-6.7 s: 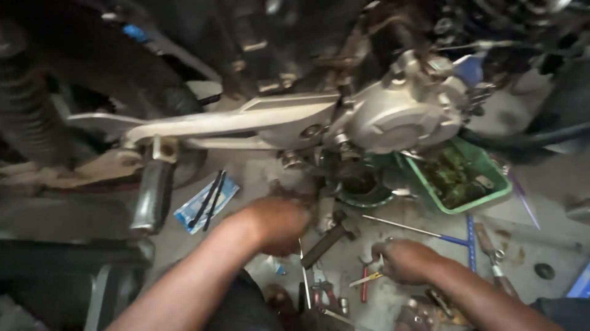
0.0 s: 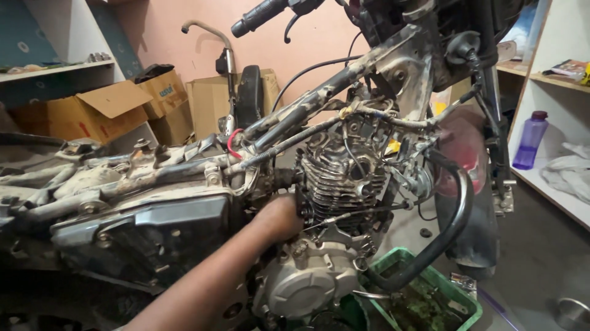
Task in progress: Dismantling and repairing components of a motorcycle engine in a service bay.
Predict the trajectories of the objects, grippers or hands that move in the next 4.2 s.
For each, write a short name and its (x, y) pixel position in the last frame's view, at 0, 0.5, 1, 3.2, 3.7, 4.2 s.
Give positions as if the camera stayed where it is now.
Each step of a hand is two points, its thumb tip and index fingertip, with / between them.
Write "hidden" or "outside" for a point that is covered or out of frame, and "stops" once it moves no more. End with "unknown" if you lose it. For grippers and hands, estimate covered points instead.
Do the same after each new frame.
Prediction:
left hand: (296, 219)/(294, 209) (304, 214)/(294, 212) (304, 215)/(294, 215) (317, 204)/(317, 198) (304, 213)/(300, 213) (318, 226)/(316, 227)

